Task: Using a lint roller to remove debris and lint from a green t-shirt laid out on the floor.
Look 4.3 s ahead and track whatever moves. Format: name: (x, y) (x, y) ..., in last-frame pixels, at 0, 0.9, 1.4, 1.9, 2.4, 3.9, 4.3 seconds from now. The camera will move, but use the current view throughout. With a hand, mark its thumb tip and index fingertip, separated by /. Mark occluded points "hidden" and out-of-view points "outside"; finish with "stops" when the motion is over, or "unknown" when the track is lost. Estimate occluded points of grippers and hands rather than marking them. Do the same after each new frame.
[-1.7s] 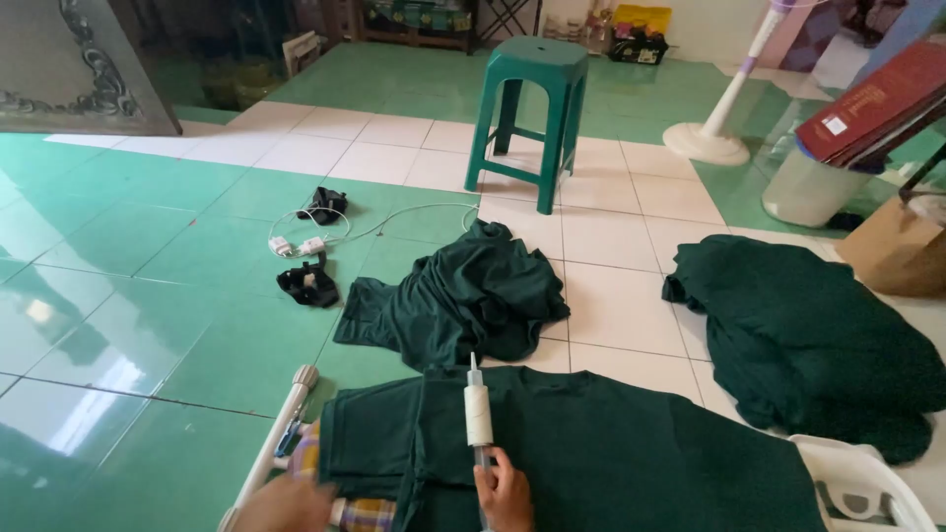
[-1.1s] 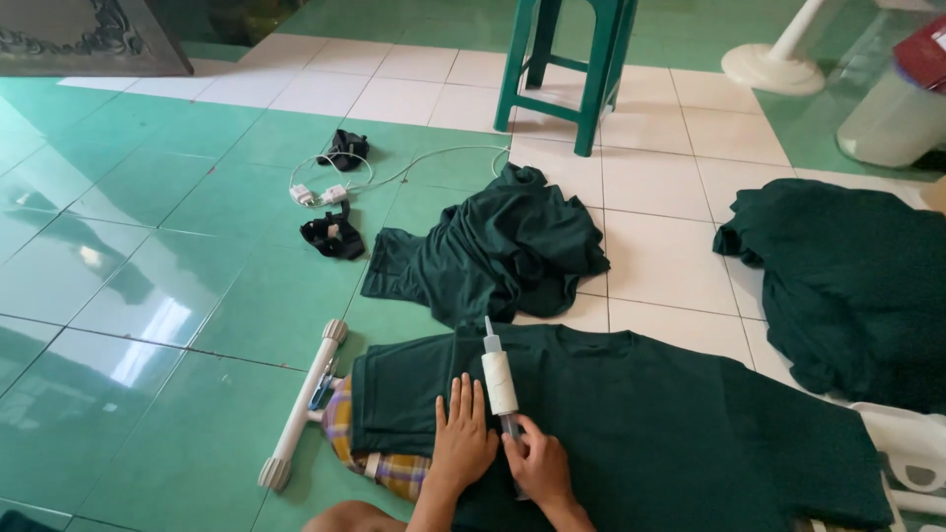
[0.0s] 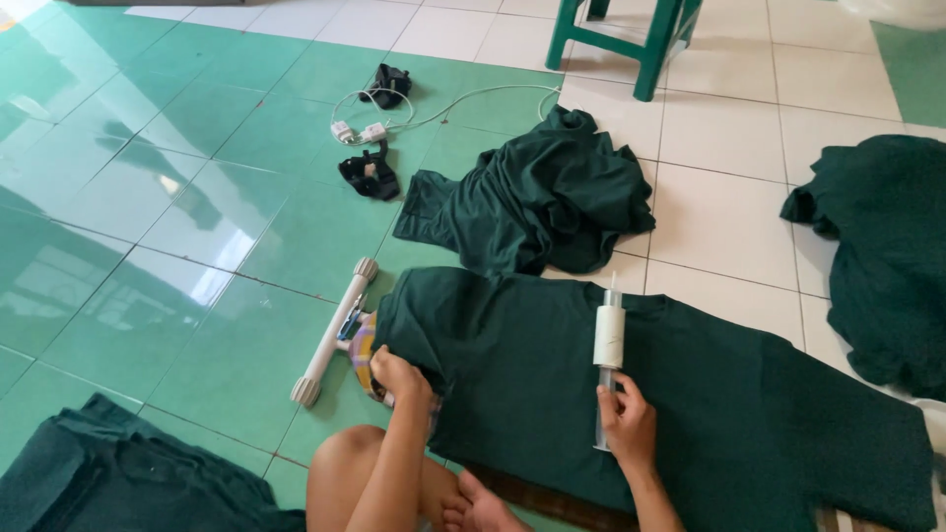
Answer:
white lint roller with clear handle: (608, 361) (606, 362) (597, 363) (566, 347) (462, 324) (428, 343) (478, 314)
dark green t-shirt: (621, 406) (610, 398) stops
left hand: (379, 349)/(387, 344) (458, 336)/(453, 313) (456, 351)/(413, 314) (443, 371)/(402, 299) (429, 371)/(390, 298) (368, 305)/(377, 299) (408, 291)/(406, 280)
right hand: (602, 390)/(607, 379) (600, 390)/(608, 380) (591, 391)/(599, 381) (560, 383)/(568, 367) (458, 351)/(471, 340) (438, 383)/(439, 365) (476, 347)/(485, 335)

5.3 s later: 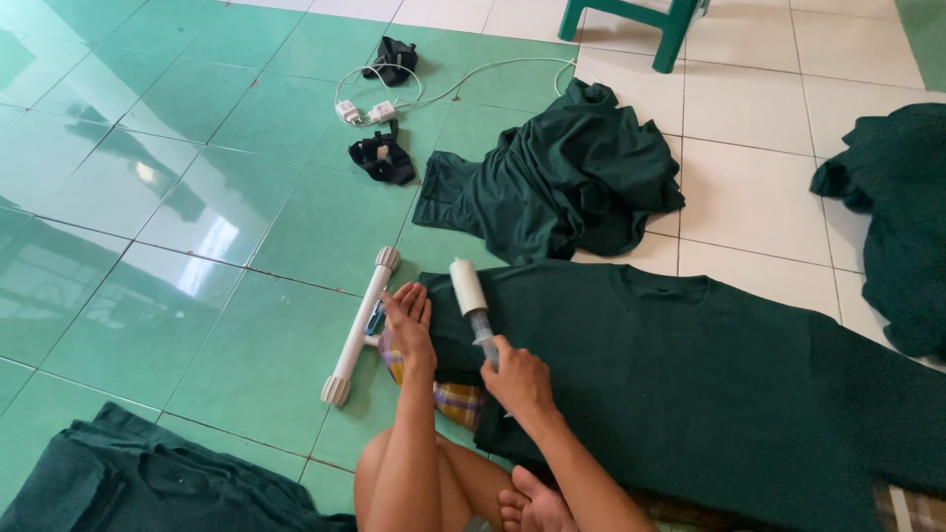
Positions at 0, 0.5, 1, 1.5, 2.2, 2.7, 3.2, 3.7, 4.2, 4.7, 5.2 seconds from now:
white lint roller with clear handle: (477, 315) (534, 325) (679, 418) (659, 382) (656, 392) (727, 342) (735, 378) (724, 376) stops
left hand: (380, 293)/(409, 282) (430, 285)/(427, 281) (522, 356)/(497, 323) (517, 367)/(501, 327) (581, 375)/(556, 322) (664, 428)/(638, 368) (657, 429)/(636, 374) (738, 450)/(725, 399) (761, 487)/(772, 429) (750, 485)/(760, 429) (762, 480)/(762, 428)
right hand: (489, 365)/(493, 348) (548, 383)/(553, 358) (742, 451)/(731, 431) (719, 427)/(713, 407) (724, 437)/(717, 422) (764, 414)/(762, 400) (753, 438)/(763, 431) (934, 456)/outside (922, 461)/outside outside outside

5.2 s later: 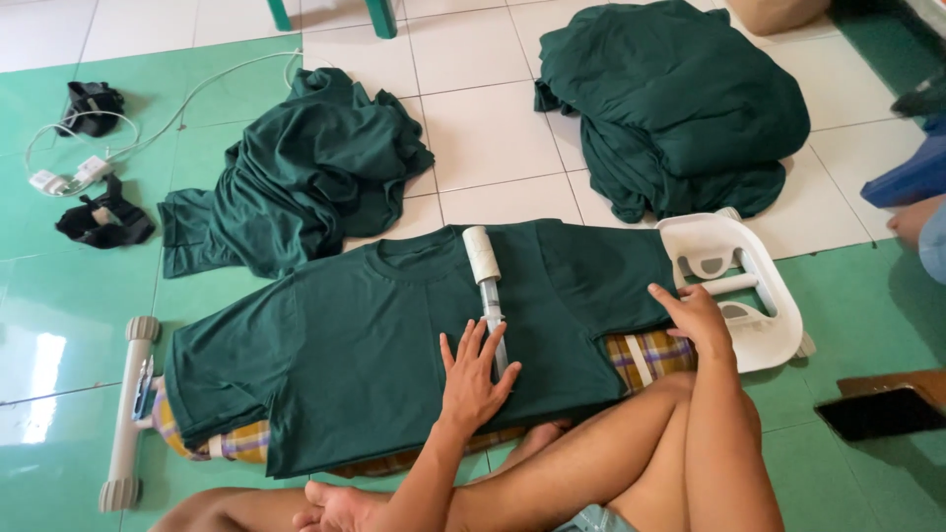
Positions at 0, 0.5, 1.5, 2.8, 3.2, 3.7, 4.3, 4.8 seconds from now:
white lint roller with clear handle: (489, 293) (489, 293) (466, 293) (395, 310) (399, 310) (449, 306) (620, 272) (595, 278)
left hand: (517, 365)/(506, 323) (505, 358)/(501, 310) (472, 313)/(466, 273) (404, 326)/(367, 298) (410, 328)/(379, 300) (463, 326)/(442, 297) (557, 296)/(555, 266) (569, 322)/(566, 244)
right hand: (652, 287)/(679, 295) (646, 261)/(668, 271) (643, 272)/(663, 254) (526, 282)/(540, 238) (490, 314)/(514, 263) (492, 331)/(480, 323) (600, 290)/(611, 289) (571, 302)/(590, 296)

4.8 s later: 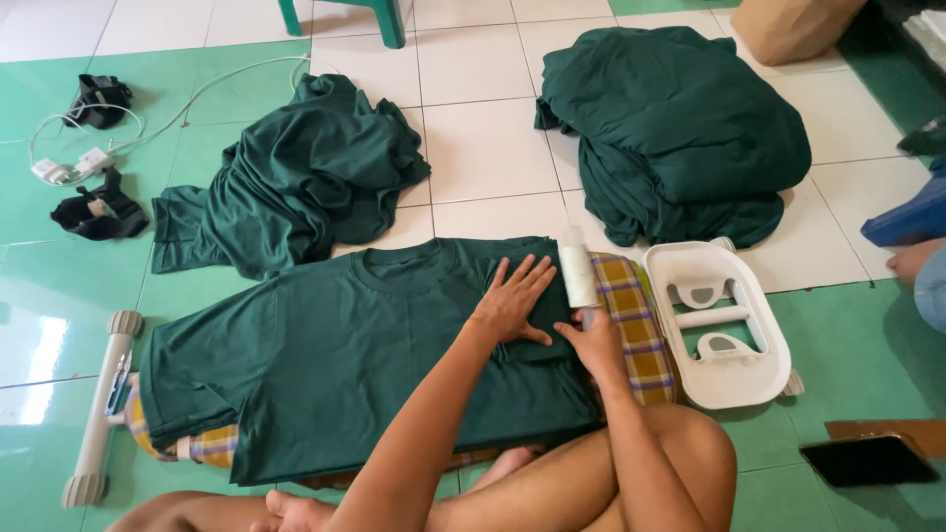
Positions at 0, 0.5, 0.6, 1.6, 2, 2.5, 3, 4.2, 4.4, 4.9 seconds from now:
white lint roller with clear handle: (584, 303) (593, 313) (588, 310) (538, 310) (578, 296) (572, 308) (568, 343) (510, 336) (532, 323) (629, 300)
left hand: (549, 348)/(552, 268) (547, 341)/(518, 256) (544, 338)/(512, 263) (515, 356)/(488, 285) (515, 360)/(485, 285) (513, 360)/(484, 284) (511, 369)/(484, 285) (494, 343)/(484, 292) (503, 338)/(482, 294) (501, 341)/(491, 289)
right hand: (555, 327)/(576, 322) (563, 332)/(586, 335) (573, 321)/(586, 325) (547, 329)/(555, 321) (588, 322)/(596, 318) (596, 334)/(600, 323) (615, 352)/(600, 339) (515, 360)/(528, 331) (524, 348)/(540, 343) (596, 314)/(610, 328)

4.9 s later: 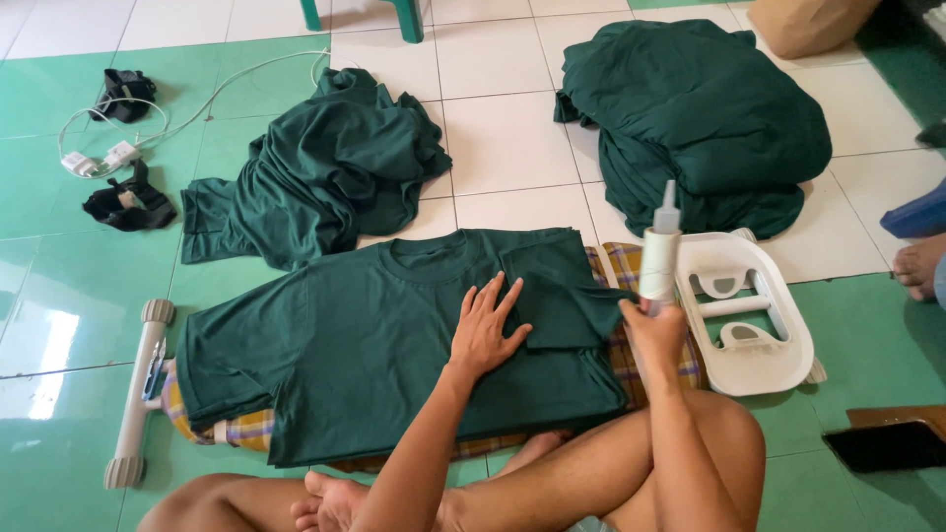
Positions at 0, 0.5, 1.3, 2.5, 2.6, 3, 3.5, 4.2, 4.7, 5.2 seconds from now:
white lint roller with clear handle: (655, 288) (727, 307) (660, 251) (703, 293) (709, 292) (650, 277) (684, 284) (693, 302) (636, 298) (665, 276)
right hand: (622, 303)/(635, 317) (688, 319)/(699, 322) (647, 264)/(663, 265) (682, 320)/(696, 322) (684, 321)/(697, 320) (646, 290)/(653, 292) (676, 304)/(668, 317) (683, 329)/(686, 338) (676, 334)/(670, 335) (683, 317)/(683, 312)

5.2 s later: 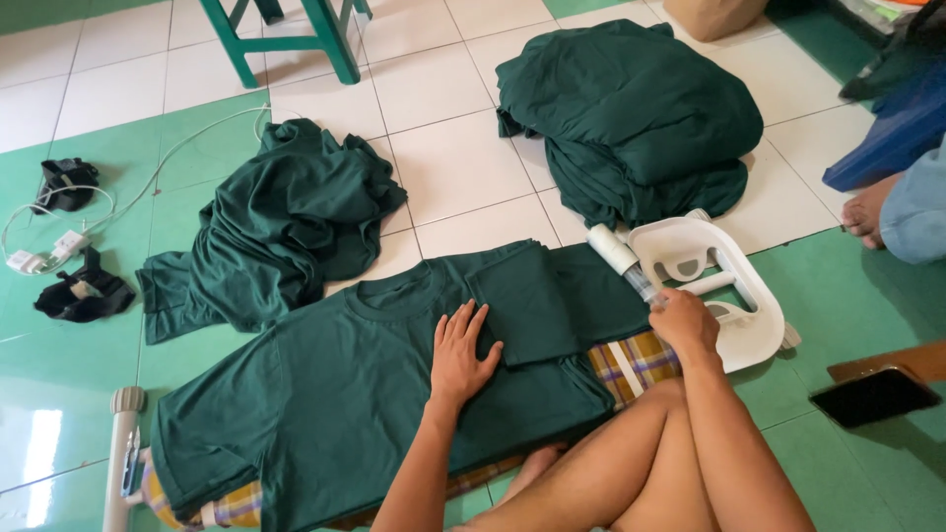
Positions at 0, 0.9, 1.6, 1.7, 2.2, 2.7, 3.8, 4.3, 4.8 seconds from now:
white lint roller with clear handle: (631, 270) (602, 298) (621, 305) (617, 312) (646, 295) (665, 292) (516, 353) (605, 297) (672, 286)
left hand: (502, 344)/(487, 306) (507, 348)/(485, 305) (505, 349)/(486, 305) (505, 348)/(485, 306) (510, 353)/(486, 305) (512, 354)/(479, 304) (494, 361)/(480, 304) (509, 351)/(479, 300) (507, 351)/(478, 306)
right hand: (655, 308)/(655, 302) (613, 318)/(617, 305) (638, 325)/(643, 317) (635, 330)/(639, 322) (656, 316)/(661, 305) (667, 312)/(675, 307) (531, 363)/(527, 353) (590, 309)/(604, 307) (669, 315)/(673, 318)

